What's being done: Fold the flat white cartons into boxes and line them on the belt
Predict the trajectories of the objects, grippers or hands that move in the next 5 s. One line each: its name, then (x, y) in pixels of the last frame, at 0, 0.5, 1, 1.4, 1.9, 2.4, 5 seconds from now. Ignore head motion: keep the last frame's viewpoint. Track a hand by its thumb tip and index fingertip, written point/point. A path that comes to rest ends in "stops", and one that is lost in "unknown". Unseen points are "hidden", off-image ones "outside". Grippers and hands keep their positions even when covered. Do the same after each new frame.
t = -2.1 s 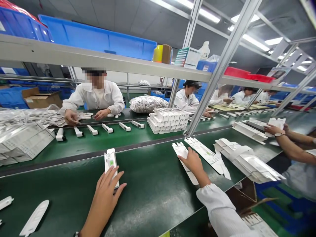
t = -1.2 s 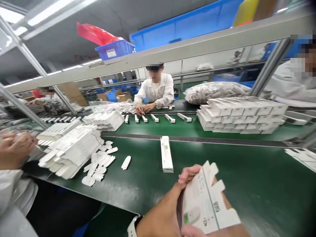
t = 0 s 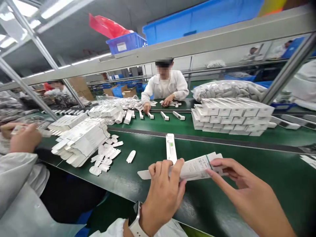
white thermometer carton: (190, 169) (182, 166) (187, 173) (190, 174) (201, 184) (198, 168) (194, 179)
left hand: (181, 179)/(182, 159) (178, 173)/(180, 156) (189, 188)/(183, 156) (189, 195)/(182, 167) (208, 203)/(201, 183) (197, 187)/(186, 159) unknown
right hand: (209, 170)/(211, 165) (202, 165)/(203, 161) (198, 161)/(203, 173) (215, 165)/(209, 164) (197, 167)/(190, 160) (206, 157)/(203, 147) (216, 181)/(210, 171)

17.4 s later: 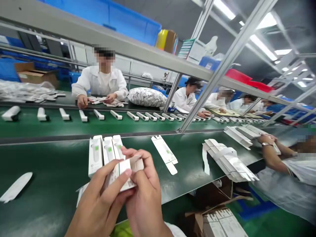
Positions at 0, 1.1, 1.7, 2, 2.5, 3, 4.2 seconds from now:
white thermometer carton: (121, 176) (101, 196) (95, 177) (107, 174) (128, 148) (130, 152) (128, 151)
white thermometer carton: (164, 153) (164, 153) (164, 153) (164, 153) (164, 153) (168, 145) (137, 181)
left hand: (124, 182)/(134, 169) (105, 202)/(97, 187) (93, 193)/(100, 185) (95, 192)/(101, 174) (99, 171)/(97, 148) (120, 168)/(127, 155) (123, 200)/(122, 203)
right hand: (132, 170)/(138, 158) (121, 170)/(114, 176) (112, 177)/(107, 161) (115, 174)/(112, 156) (136, 163)/(140, 149) (161, 148)/(170, 145) (127, 176)/(129, 173)

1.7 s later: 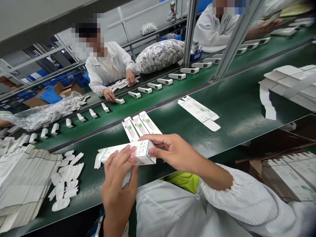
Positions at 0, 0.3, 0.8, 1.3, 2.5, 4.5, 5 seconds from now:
white thermometer carton: (129, 154) (138, 150) (149, 122) (156, 125) stops
white thermometer carton: (198, 111) (198, 111) (198, 111) (198, 104) (170, 149) (141, 163) (136, 158)
left hand: (136, 164)/(138, 158) (138, 163)/(134, 150) (134, 147)/(122, 130) (153, 140)/(155, 128) (163, 164)/(164, 166) (155, 175)/(138, 151) (142, 165)/(148, 151)
right hand: (144, 151)/(136, 138) (146, 147)/(138, 133) (164, 133)/(163, 119) (189, 111)/(199, 104) (159, 146)/(161, 143) (153, 151)/(156, 149) (151, 159)/(141, 146)

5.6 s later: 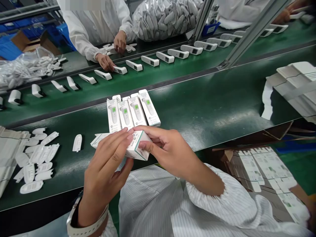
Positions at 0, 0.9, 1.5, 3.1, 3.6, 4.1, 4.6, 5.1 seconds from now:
white thermometer carton: (127, 144) (162, 110) (158, 109) stops
bundle of flat white cartons: (296, 89) (296, 89) (296, 89) outside (286, 91) (253, 109) (238, 113) (225, 113)
left hand: (128, 153)/(137, 138) (134, 141)/(137, 129) (193, 147)/(194, 136) (193, 137)/(199, 134) (228, 119)/(213, 106) (226, 101)/(224, 103) (226, 105)/(227, 103) (204, 93)/(219, 95)
right hand: (134, 143)/(125, 128) (165, 118)/(169, 114) (292, 152)/(303, 151) (294, 86)/(291, 85) unknown

